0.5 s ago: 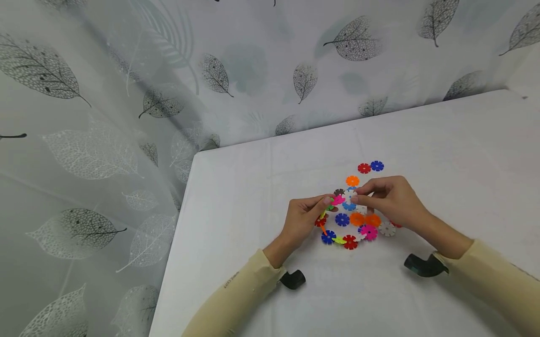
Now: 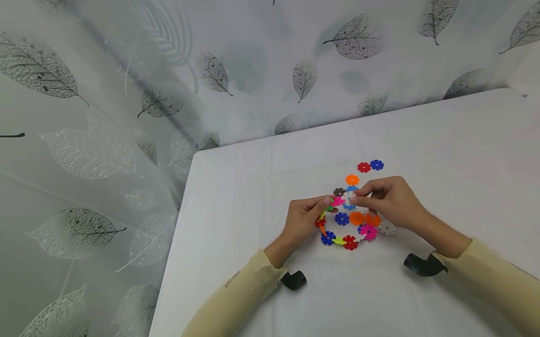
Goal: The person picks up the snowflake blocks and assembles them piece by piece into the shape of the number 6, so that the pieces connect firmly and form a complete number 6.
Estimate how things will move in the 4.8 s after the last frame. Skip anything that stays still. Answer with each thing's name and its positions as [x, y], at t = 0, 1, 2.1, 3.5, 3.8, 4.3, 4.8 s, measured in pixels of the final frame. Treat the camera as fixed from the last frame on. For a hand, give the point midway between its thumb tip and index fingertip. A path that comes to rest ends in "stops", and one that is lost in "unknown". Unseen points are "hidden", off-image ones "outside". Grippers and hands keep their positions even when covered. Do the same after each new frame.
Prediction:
white snowflake block: [348, 198] [338, 194] [323, 184] [330, 186] [331, 186] stops
orange snowflake block: [373, 219] [373, 219] [373, 219] [350, 186] [348, 186] stops
left hand: [335, 199] [337, 196] [321, 185] [324, 187] [327, 189] [330, 191] [332, 193]
right hand: [355, 200] [358, 189] [374, 209] [354, 185] [352, 182] [352, 185] [351, 188]

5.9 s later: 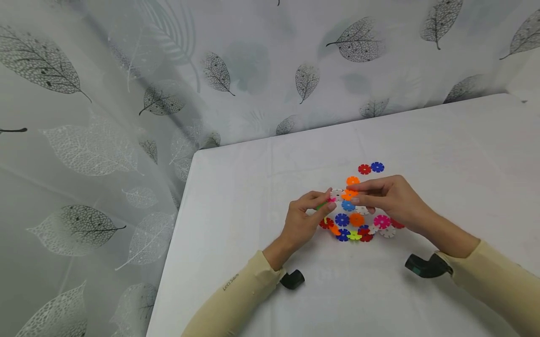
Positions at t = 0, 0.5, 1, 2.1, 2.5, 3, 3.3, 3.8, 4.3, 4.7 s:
white snowflake block: [336, 195] [336, 197] [329, 200] [313, 196] [314, 197] [316, 198] [319, 200] [323, 202] stops
orange snowflake block: [349, 195] [349, 197] [343, 200] [324, 193] [325, 195] [328, 196] [332, 197] [336, 200] stops
white snowflake block: [387, 230] [387, 230] [387, 230] [387, 230] [387, 230] [388, 238] [380, 247] [364, 211] [355, 197] [352, 195]
left hand: [336, 198] [338, 198] [340, 201] [323, 193] [324, 199] [326, 199] [330, 200] [335, 201] stops
right hand: [353, 195] [353, 196] [348, 199] [383, 202] [386, 224] [387, 240] [382, 245] [371, 213] [364, 197] [360, 196]

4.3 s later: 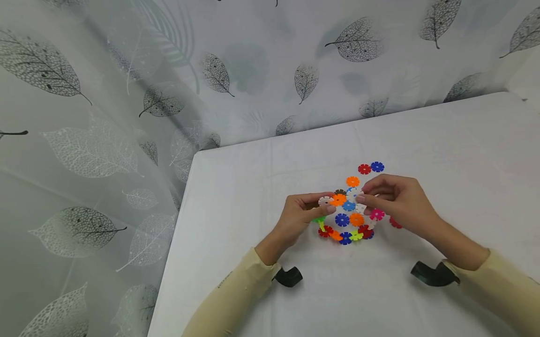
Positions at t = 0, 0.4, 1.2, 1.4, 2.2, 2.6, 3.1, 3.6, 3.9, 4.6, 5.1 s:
curved chain of multicolored snowflake blocks: [339, 236] [340, 236] [340, 236] [340, 235] [326, 225] [325, 224] [325, 223] [324, 224] [324, 224] [329, 225] [332, 231]
white snowflake block: [325, 202] [325, 203] [323, 202] [322, 202] [302, 189] [301, 187] hidden hidden hidden [309, 192] [314, 195]
orange snowflake block: [338, 200] [338, 201] [337, 200] [334, 200] [311, 183] [309, 182] [311, 182] [311, 183] [312, 184] [318, 187] [324, 191]
white snowflake block: [354, 197] [352, 195] [348, 196] [345, 196] [320, 179] [317, 176] [318, 177] [318, 178] [319, 179] [327, 182] [333, 185]
dark blue snowflake block: [369, 234] [369, 234] [369, 234] [369, 234] [369, 234] [369, 234] [365, 231] [364, 238] [359, 247] [346, 202] [348, 192]
left hand: [337, 201] [338, 202] [337, 201] [337, 199] [314, 182] [312, 180] [313, 181] [313, 182] [314, 182] [321, 186] [326, 190]
right hand: [364, 196] [360, 195] [355, 200] [355, 198] [389, 182] [380, 201] [369, 233] [366, 240] [361, 247] [351, 200] [356, 189]

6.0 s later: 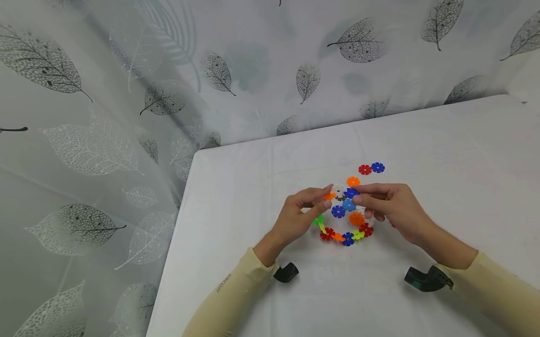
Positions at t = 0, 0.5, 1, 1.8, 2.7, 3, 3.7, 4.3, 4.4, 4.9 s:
curved chain of multicolored snowflake blocks: [339, 237] [342, 240] [342, 242] [325, 234] stops
orange snowflake block: [330, 197] [331, 199] [329, 198] [315, 190] [313, 194] [313, 195] [304, 198] stops
white snowflake block: [338, 190] [339, 196] [336, 197] [323, 187] [321, 188] [320, 188] [312, 190] stops
dark blue snowflake block: [351, 194] [350, 195] [346, 195] [334, 189] [332, 190] [330, 191] [324, 192] [329, 197] stops
pink snowflake block: [398, 208] [398, 208] [398, 208] [398, 208] [396, 212] [395, 215] [382, 213] [349, 195] [346, 195] [342, 197]
red snowflake block: [398, 222] [398, 222] [398, 222] [398, 222] [401, 226] [401, 229] [401, 235] stops
left hand: [334, 196] [336, 199] [332, 196] [318, 188] [318, 190] [317, 191] [321, 192] [325, 197] stops
right hand: [357, 194] [356, 196] [370, 184] [399, 169] [397, 213] [397, 217] [383, 213] [356, 195] [354, 195] [350, 197]

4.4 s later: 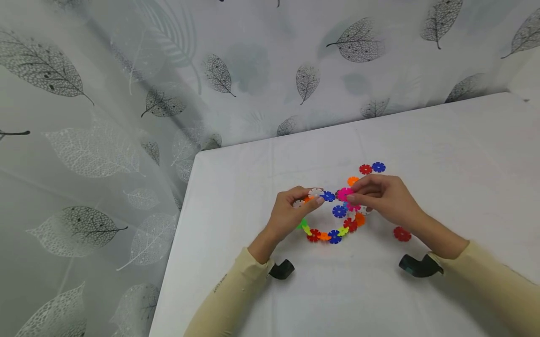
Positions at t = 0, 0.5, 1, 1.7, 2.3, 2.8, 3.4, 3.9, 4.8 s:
dark blue snowflake block: [328, 197] [327, 196] [326, 196] [327, 196] [323, 195] [314, 188] [312, 187] [312, 188] [316, 189]
pink snowflake block: [345, 195] [341, 197] [338, 196] [337, 196] [335, 196] [323, 188] [321, 186] [321, 187] [326, 188]
red snowflake block: [402, 234] [402, 234] [402, 234] [402, 234] [402, 234] [402, 234] [402, 234] [402, 234] [382, 231]
left hand: [325, 197] [324, 197] [326, 196] [328, 195] [329, 194] [320, 188] [317, 186] [318, 188] [322, 188]
right hand: [354, 195] [350, 197] [345, 196] [344, 197] [345, 193] [392, 165] [402, 183] [399, 226] [380, 232]

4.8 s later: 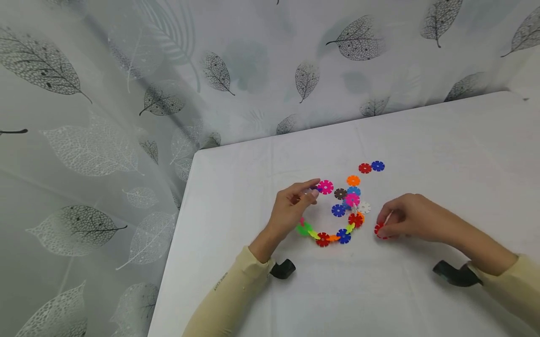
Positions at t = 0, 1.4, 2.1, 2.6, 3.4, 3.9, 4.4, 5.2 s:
curved chain of multicolored snowflake blocks: [332, 238] [336, 240] [336, 241] [340, 240] stops
dark blue snowflake block: [316, 188] [326, 196] [329, 199] stops
pink snowflake block: [325, 187] [336, 194] [339, 196] [343, 196] [340, 197] stops
red snowflake block: [381, 230] [349, 202] stops
left hand: [322, 187] [333, 195] [337, 198] [341, 201] [339, 200] stops
right hand: [380, 231] [353, 197] stops

